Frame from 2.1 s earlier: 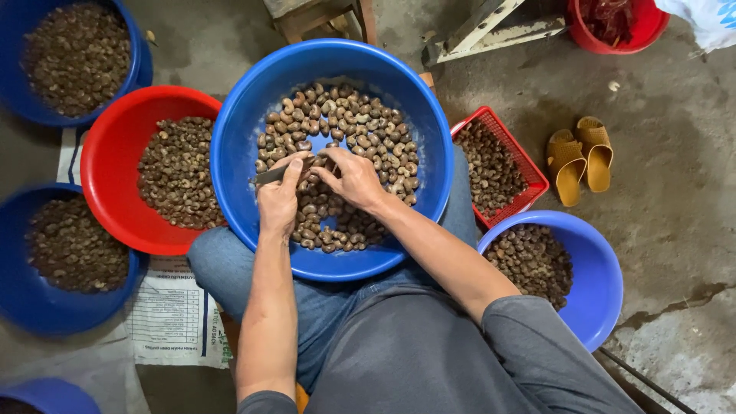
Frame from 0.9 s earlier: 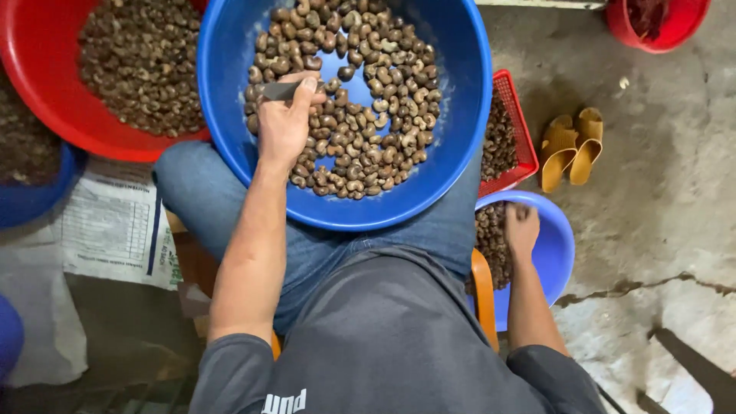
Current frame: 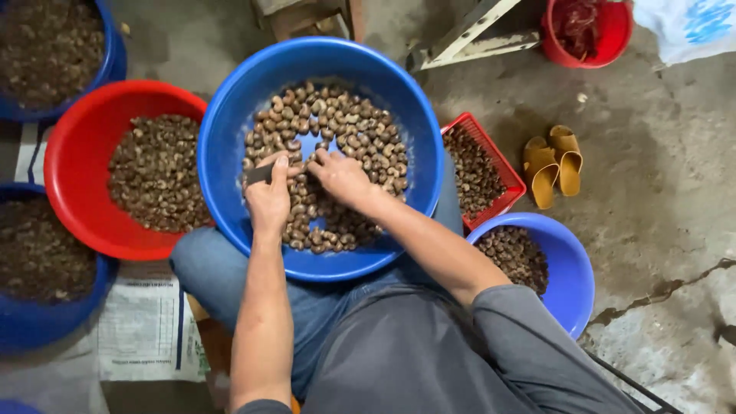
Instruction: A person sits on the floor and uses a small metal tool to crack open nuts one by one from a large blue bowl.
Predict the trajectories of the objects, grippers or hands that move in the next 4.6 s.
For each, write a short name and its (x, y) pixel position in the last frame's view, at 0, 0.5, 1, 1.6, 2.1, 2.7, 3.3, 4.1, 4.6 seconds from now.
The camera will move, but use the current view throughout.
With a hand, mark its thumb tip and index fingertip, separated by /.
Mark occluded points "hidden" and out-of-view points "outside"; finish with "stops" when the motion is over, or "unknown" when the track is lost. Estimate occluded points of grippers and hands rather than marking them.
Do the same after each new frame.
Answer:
small handful of brown cashew nuts: hidden (315, 160) (300, 162) (298, 159) (296, 160) (296, 160) (294, 159) (297, 164) (304, 164)
right hand: (322, 167)/(315, 167) (319, 170)/(320, 168) (307, 154)/(306, 152) (306, 159)/(306, 153) (305, 159)/(306, 154) (304, 163)/(306, 156) (304, 164)/(307, 155) (302, 175)/(300, 154) (301, 176)/(301, 156)

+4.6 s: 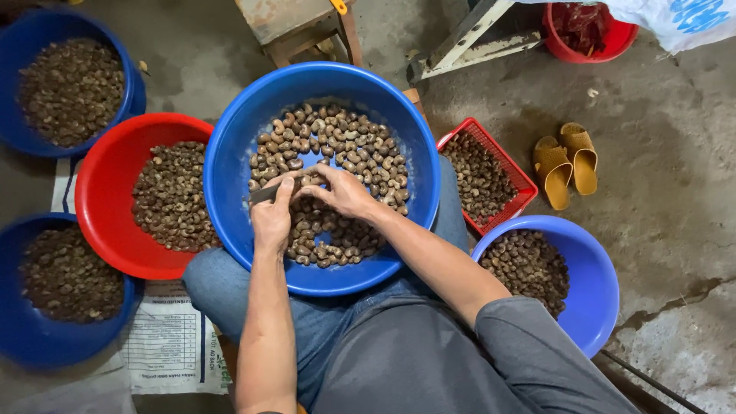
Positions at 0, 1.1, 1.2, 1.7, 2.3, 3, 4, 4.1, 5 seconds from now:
small handful of brown cashew nuts: (306, 182) (308, 177) (306, 178) (305, 178) (306, 177) (305, 177) (303, 178) (305, 179) (371, 168)
right hand: (303, 193)/(303, 174) (309, 185)/(307, 170) (309, 184)/(308, 167) (307, 184)/(304, 167) (307, 185)/(305, 167) (306, 184)/(304, 169) (305, 188)/(305, 173) (306, 188)/(306, 172) (357, 175)/(368, 155)

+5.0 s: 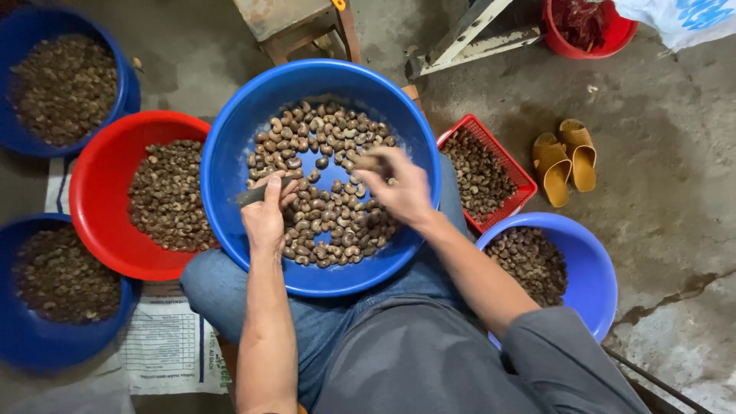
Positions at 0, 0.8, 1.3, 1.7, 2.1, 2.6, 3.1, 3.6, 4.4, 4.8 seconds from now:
right hand: (354, 170)/(365, 150) (481, 187)/(489, 177) (415, 298)/(425, 329) (459, 366)/(503, 382) (304, 189)/(299, 177) (306, 192)/(307, 179) (296, 184)/(296, 172) (300, 173)/(299, 169) stops

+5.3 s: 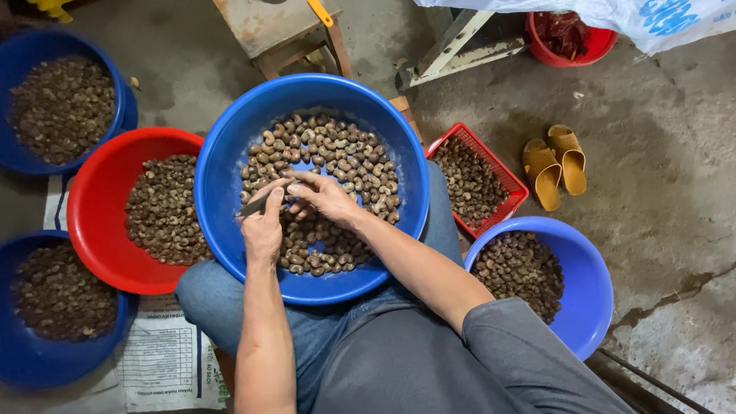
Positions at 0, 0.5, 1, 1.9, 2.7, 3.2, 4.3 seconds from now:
small flat metal blade: (255, 206) (252, 206) (245, 206) (253, 208) (242, 209) (255, 209) (228, 212)
small handful of brown cashew nuts: (287, 187) (287, 186) (287, 183) (290, 189) (320, 179) (514, 243) hidden
left hand: (279, 189)/(282, 182) (276, 187)/(280, 181) (273, 188)/(275, 180) (276, 190)/(281, 184) (262, 192)/(267, 182) (274, 194)/(276, 187) (239, 186)/(245, 179)
right hand: (292, 187)/(288, 174) (294, 187)/(285, 177) (296, 185)/(286, 176) (295, 196)/(287, 178) (328, 183)/(323, 168) (503, 243)/(507, 239) (287, 214)/(275, 209)

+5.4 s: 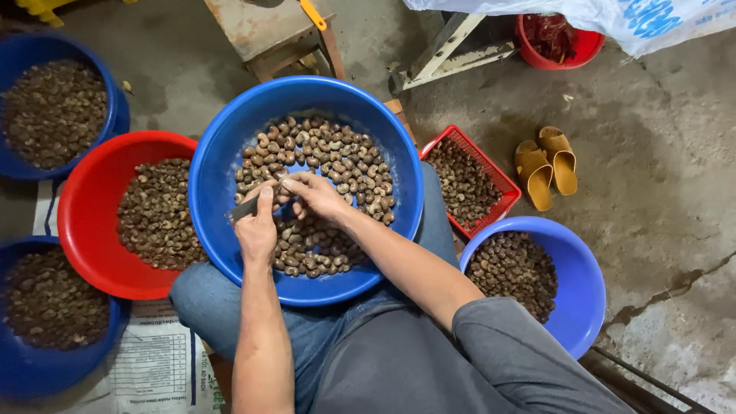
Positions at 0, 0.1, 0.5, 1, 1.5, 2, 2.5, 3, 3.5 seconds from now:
small handful of brown cashew nuts: (283, 187) (285, 188) (289, 190) (288, 191) (288, 189) (286, 192) (282, 191) (287, 187) (430, 181)
right hand: (287, 181)/(283, 181) (288, 179)/(283, 175) (290, 193)/(283, 178) (292, 193)/(282, 179) (286, 199)/(279, 176) (291, 195)/(282, 179) (289, 192)/(277, 183) (292, 184)/(280, 176) (422, 181)/(417, 168)

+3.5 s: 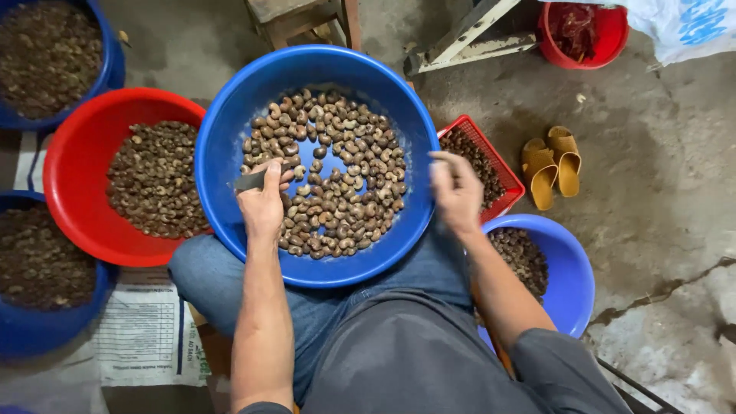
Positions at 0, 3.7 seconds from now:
left hand: (273, 165)/(279, 162) (255, 166)/(256, 154)
right hand: (434, 169)/(430, 155) (399, 86)/(401, 43)

